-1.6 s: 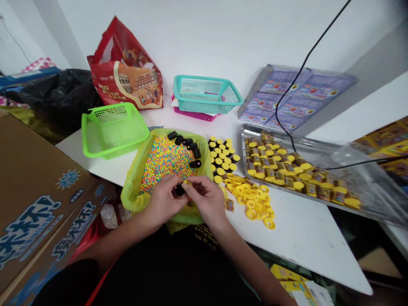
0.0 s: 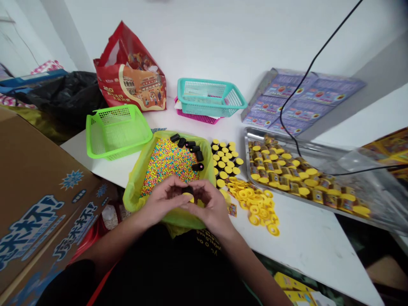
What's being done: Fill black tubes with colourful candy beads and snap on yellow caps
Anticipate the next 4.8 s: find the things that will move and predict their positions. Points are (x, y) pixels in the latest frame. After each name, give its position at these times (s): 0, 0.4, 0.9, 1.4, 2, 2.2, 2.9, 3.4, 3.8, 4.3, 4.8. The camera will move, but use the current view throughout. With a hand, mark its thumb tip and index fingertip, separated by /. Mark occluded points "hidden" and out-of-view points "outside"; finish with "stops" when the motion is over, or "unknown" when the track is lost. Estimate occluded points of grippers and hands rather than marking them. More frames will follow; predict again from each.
black tube: (187, 191) (187, 198) (186, 199) (184, 204) (181, 185) (180, 186) (199, 199) (221, 213) (223, 206) stops
yellow flip cap: (188, 198) (187, 208) (185, 212) (182, 215) (178, 189) (179, 190) (203, 205) (222, 209) (225, 204) stops
black tube: (175, 138) (175, 138) (175, 138) (175, 138) (175, 138) (175, 138) (175, 138) (174, 142) (173, 146) (173, 150) (168, 171)
left hand: (191, 197)/(186, 191) (184, 213)/(187, 203) (179, 214)/(182, 199) (177, 213)/(187, 194) (178, 179)/(183, 183) (179, 180)/(183, 185) (203, 198)/(202, 196) (185, 148)/(181, 143) (179, 140)/(177, 137) (175, 155)/(176, 150) (166, 174)/(167, 173)
right hand: (181, 203)/(188, 187) (187, 215)/(189, 194) (185, 214)/(187, 192) (180, 213)/(184, 199) (192, 189)/(184, 188) (190, 193)/(183, 188) (203, 207)/(205, 199) (222, 207)/(220, 208) (231, 201)/(227, 210) (236, 206)/(232, 212) (235, 207)/(232, 212)

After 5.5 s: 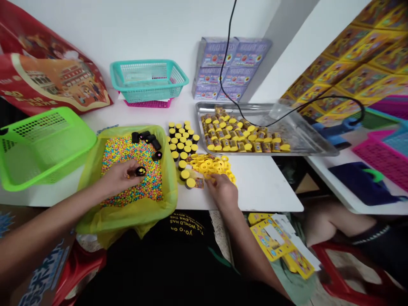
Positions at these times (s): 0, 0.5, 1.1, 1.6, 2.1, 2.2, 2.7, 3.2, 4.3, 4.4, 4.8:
black tube: (140, 172) (142, 185) (130, 185) (122, 188) (131, 191) (136, 192) (137, 192) (148, 195) hidden hidden hidden
yellow flip cap: hidden hidden (198, 162) (209, 161) (160, 180) (150, 186) (144, 189) (150, 189) (144, 182) (139, 184) (147, 192)
left hand: (142, 178)/(137, 176) (143, 192)/(146, 182) (134, 188)/(135, 181) (126, 194)/(121, 192) (136, 197)/(133, 188) (141, 199)/(137, 189) (150, 195)/(147, 186) (145, 181)/(145, 187) (136, 177)/(138, 186) (132, 178)/(136, 186) (143, 187)/(144, 196)
right hand: (207, 178)/(209, 177) (206, 170)/(205, 166) (194, 163)/(199, 166) (205, 160)/(209, 166) (158, 178)/(158, 174) (147, 183)/(147, 180) (135, 183)/(140, 184) (141, 179)/(144, 179) (145, 174)/(144, 178) (149, 175)/(140, 179) (142, 192)/(147, 185)

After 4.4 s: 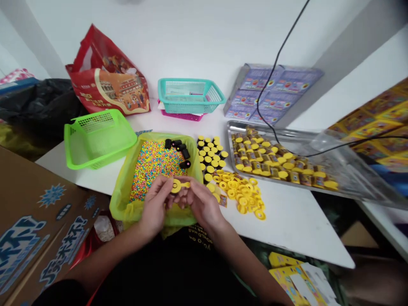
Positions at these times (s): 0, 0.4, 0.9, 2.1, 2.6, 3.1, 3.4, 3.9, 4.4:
black tube: hidden hidden hidden (235, 211) (227, 208) stops
yellow flip cap: (177, 186) (184, 195) (200, 198) (242, 210) (232, 206) stops
black tube: (185, 165) (185, 165) (185, 165) (185, 165) (188, 165) (176, 172) (168, 176) (169, 182) (157, 182)
left hand: (174, 179)/(172, 187) (184, 189)/(179, 198) (206, 203)/(199, 201) (196, 178)/(187, 185) (187, 168)/(187, 166) (158, 171)/(159, 172) (166, 178)/(168, 179) (171, 187)/(172, 181) (159, 186)/(154, 183)
right hand: (189, 180)/(177, 181) (182, 194)/(183, 189) (203, 196)/(198, 194) (236, 208)/(237, 208) (232, 209)/(238, 202) (238, 206)/(236, 206) (245, 208)/(241, 210) (238, 200)/(238, 201) (239, 199)/(240, 202)

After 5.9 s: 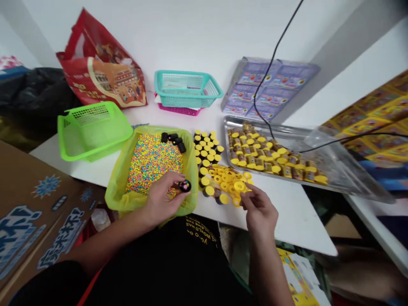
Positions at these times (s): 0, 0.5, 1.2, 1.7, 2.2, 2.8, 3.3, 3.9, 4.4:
black tube: (184, 186) (167, 180) (164, 178) (156, 178) (158, 180) (168, 186) (170, 184) (169, 179) (167, 181)
yellow flip cap: (240, 186) (204, 179) (202, 180) (195, 177) (190, 180) (173, 184) (172, 181) (175, 176) (174, 177)
left hand: (185, 190)/(184, 183) (175, 185)/(168, 177) (168, 182)/(168, 175) (163, 184)/(160, 180) (162, 188)/(160, 180) (179, 191)/(173, 185) (174, 189)/(169, 179) (182, 178)/(174, 180) (177, 185)/(173, 182)
right hand: (240, 191)/(244, 185) (200, 185)/(202, 181) (208, 179)/(208, 185) (201, 172)/(202, 181) (193, 174)/(195, 182) (174, 173)/(177, 179) (170, 168)/(170, 177) (175, 165)/(178, 177) (173, 165)/(179, 176)

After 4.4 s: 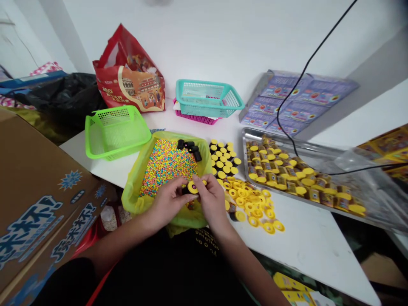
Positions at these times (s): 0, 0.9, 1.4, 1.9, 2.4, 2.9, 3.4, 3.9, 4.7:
left hand: (196, 195)/(191, 192) (196, 194)/(190, 188) (194, 185)/(188, 192) (191, 180)/(187, 185) (189, 181)/(185, 190) (186, 179)/(184, 187) (187, 182)/(184, 190) (190, 180)/(185, 189) (180, 148)/(178, 148)
right hand: (194, 175)/(197, 186) (192, 175)/(194, 185) (189, 177)/(191, 185) (191, 177)/(190, 191) (187, 180)/(189, 189) (195, 179)/(187, 189) (188, 181)/(186, 186) (190, 186)/(187, 182) (207, 144)/(205, 143)

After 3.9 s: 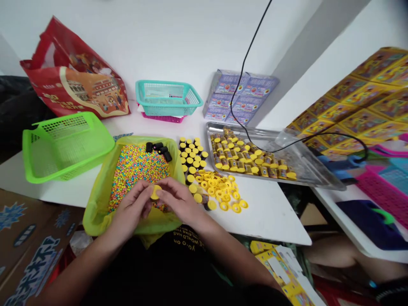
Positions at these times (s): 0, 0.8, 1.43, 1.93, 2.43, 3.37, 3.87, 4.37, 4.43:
black tube: (149, 147) (148, 147) (150, 163) (152, 175) (152, 186) (165, 203) (155, 202) stops
yellow flip cap: hidden hidden hidden hidden (226, 202) (166, 197) (160, 190) (156, 190) (155, 190)
left hand: (154, 186)/(153, 195) (146, 152)/(145, 152) unknown
right hand: (154, 192)/(153, 188) (176, 144)/(174, 142) (228, 170)/(230, 171) (225, 205)/(227, 204) (227, 203)/(227, 204) (174, 208)/(157, 193) (159, 201)/(155, 184) unknown

